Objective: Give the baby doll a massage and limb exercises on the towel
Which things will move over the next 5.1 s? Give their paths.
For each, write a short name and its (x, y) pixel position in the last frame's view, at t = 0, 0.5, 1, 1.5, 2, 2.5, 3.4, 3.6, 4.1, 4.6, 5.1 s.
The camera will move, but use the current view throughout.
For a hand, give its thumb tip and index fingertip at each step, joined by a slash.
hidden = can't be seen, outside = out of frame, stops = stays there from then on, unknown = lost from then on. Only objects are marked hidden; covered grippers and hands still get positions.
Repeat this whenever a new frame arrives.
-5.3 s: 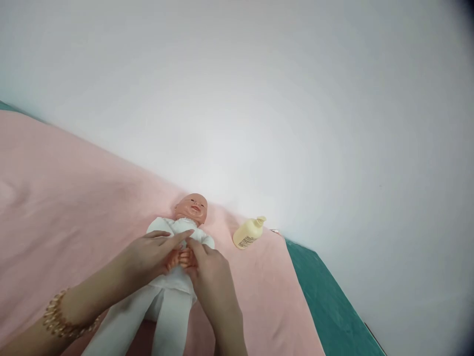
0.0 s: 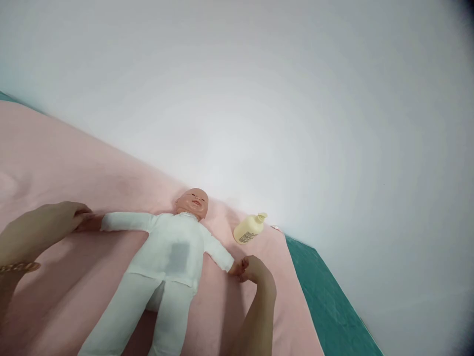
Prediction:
right hand: (244, 284)/(245, 273) (247, 270)/(248, 263) (200, 257)/(200, 230) (192, 263)/(191, 233) (248, 279)/(242, 260) (248, 272)/(244, 255) (191, 268)/(180, 246) (220, 260)/(212, 235) (232, 276)/(237, 272) (249, 264)/(246, 246) (193, 267)/(188, 241)

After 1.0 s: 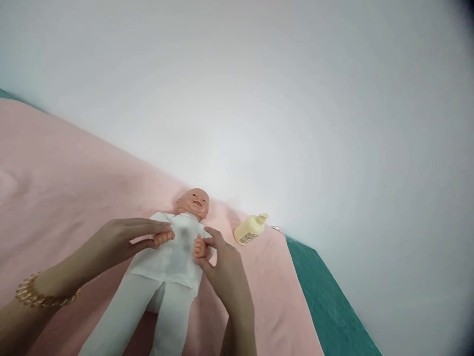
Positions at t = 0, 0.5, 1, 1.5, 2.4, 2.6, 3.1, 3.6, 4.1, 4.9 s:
left hand: (160, 235)/(170, 231) (165, 245)/(175, 248) unknown
right hand: (202, 259)/(201, 231) (193, 264)/(192, 234) (249, 280)/(243, 261) (249, 274)/(245, 256) (192, 270)/(181, 247) (221, 262)/(213, 236) (233, 277)/(238, 274) (250, 265)/(247, 247) (194, 268)/(189, 242) (244, 269)/(241, 247)

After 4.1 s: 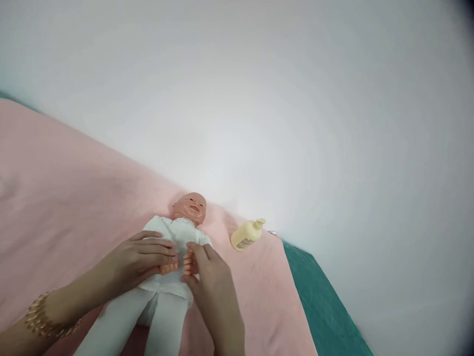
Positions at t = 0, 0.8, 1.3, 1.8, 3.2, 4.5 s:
left hand: (164, 260)/(176, 264) (116, 209)/(113, 199) unknown
right hand: (188, 277)/(184, 249) (240, 277)/(237, 254) (239, 294)/(233, 282) (244, 259)/(248, 240) (225, 211)/(225, 209) (209, 309)/(224, 291)

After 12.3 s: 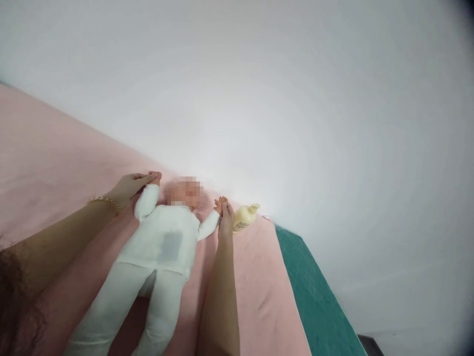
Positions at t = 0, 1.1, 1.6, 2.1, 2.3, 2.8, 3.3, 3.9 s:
right hand: (220, 196)/(222, 194) (203, 291)/(214, 275) (202, 286)/(220, 272) (234, 266)/(237, 257) (242, 258)/(241, 251) (239, 260)/(235, 255) (238, 258)/(234, 254) (232, 258)/(233, 253)

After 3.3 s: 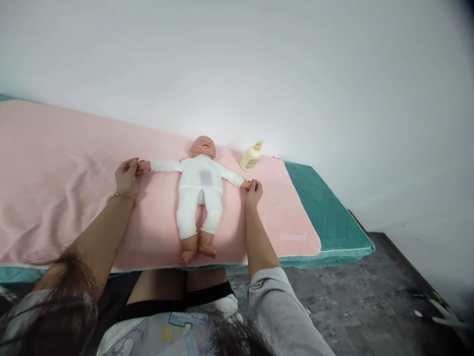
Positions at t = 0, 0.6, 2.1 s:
left hand: (135, 162)/(138, 159) (138, 163)/(137, 159) (134, 173)/(137, 162)

